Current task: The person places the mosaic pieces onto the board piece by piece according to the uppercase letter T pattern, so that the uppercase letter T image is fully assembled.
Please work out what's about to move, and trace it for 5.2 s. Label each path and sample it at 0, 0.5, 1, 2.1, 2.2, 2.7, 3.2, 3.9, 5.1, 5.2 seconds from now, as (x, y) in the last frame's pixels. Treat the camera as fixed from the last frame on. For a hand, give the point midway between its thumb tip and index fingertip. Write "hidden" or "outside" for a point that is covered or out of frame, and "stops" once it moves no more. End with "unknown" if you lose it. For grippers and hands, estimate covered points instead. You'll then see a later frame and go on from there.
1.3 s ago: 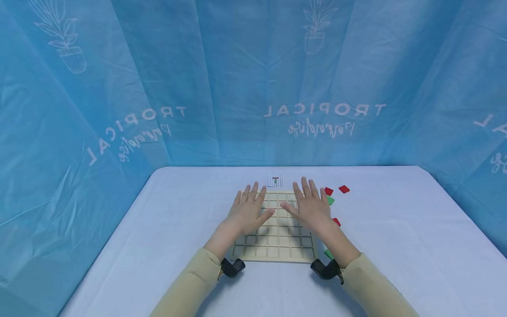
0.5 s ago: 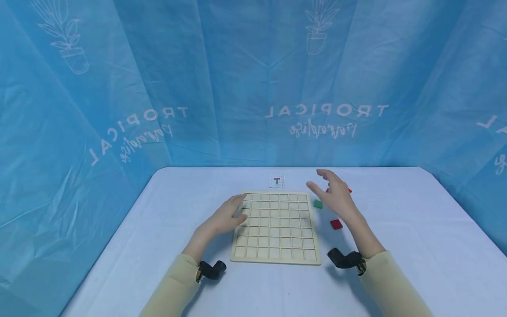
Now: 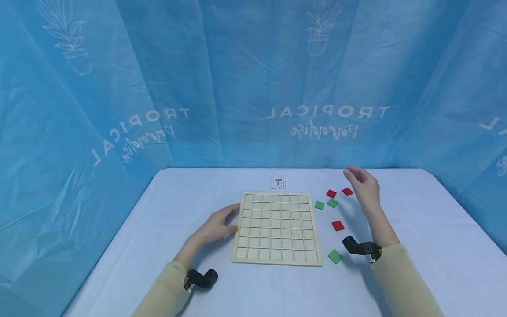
red square mosaic tile: (348, 191) (348, 191) (347, 191) (341, 174) (336, 171) (304, 173) (281, 181) (267, 191) (266, 206) (266, 206)
right hand: (341, 170) (348, 179) (346, 187) (338, 173) (334, 171) (301, 172) (279, 180) (264, 191) (262, 204) (262, 204)

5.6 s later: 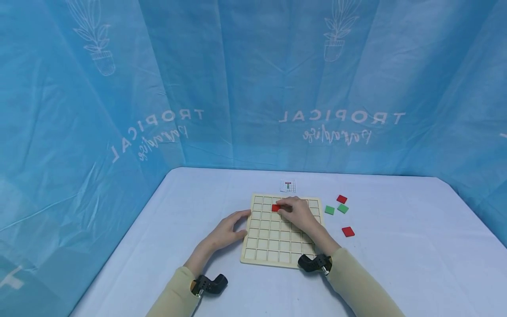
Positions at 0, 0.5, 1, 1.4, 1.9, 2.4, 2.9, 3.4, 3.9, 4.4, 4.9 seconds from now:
red square mosaic tile: (342, 199) (342, 199) (342, 199) (342, 199) (342, 199) (341, 198) (342, 198) (338, 181) (319, 181) (298, 190) (289, 195)
right hand: (271, 206) (281, 187) (320, 177) (335, 181) (340, 190) (338, 197) (339, 197) (334, 180) (316, 181) (295, 188) (285, 193)

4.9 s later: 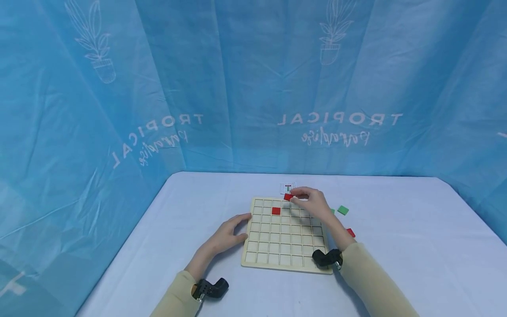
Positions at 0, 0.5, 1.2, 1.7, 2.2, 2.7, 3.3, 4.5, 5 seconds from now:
red square mosaic tile: (288, 197) (286, 204) (285, 210) stops
right hand: (285, 196) (282, 202) (280, 208) (281, 208) (279, 201) (291, 195) (330, 211) (343, 231) (342, 233)

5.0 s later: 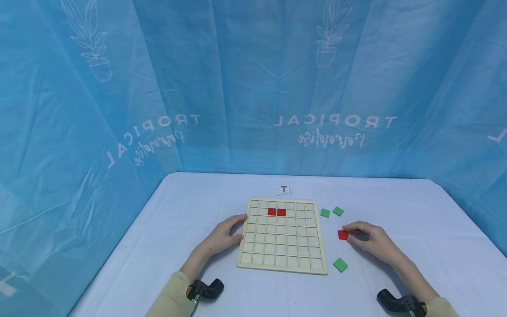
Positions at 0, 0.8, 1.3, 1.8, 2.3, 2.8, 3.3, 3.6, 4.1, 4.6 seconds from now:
red square mosaic tile: (343, 235) (344, 204) (317, 198) (299, 196) (293, 193) (291, 201) (290, 209) (291, 212) stops
right hand: (338, 233) (340, 203) (312, 196) (296, 194) (290, 192) (288, 200) (286, 207) (286, 210) (287, 208) (301, 186)

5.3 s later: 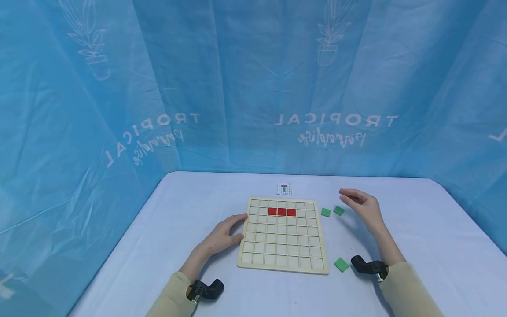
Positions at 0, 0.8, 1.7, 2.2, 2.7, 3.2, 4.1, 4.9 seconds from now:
green square mosaic tile: (338, 210) (338, 210) (337, 200) (318, 196) (297, 202) (283, 206) (282, 219) (282, 221)
right hand: (334, 193) (335, 206) (332, 198) (313, 193) (292, 200) (280, 204) (277, 217) (280, 206)

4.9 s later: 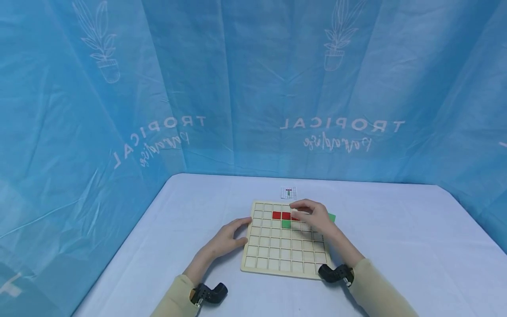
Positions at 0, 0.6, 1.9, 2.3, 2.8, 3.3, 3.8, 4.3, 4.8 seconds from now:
green square mosaic tile: (332, 217) (332, 217) (331, 218) (331, 217) (333, 205) (319, 208) (299, 214) (290, 215) (286, 221)
right hand: (285, 209) (308, 196) (327, 214) (327, 215) (328, 204) (315, 207) (295, 212) (287, 213) (283, 219)

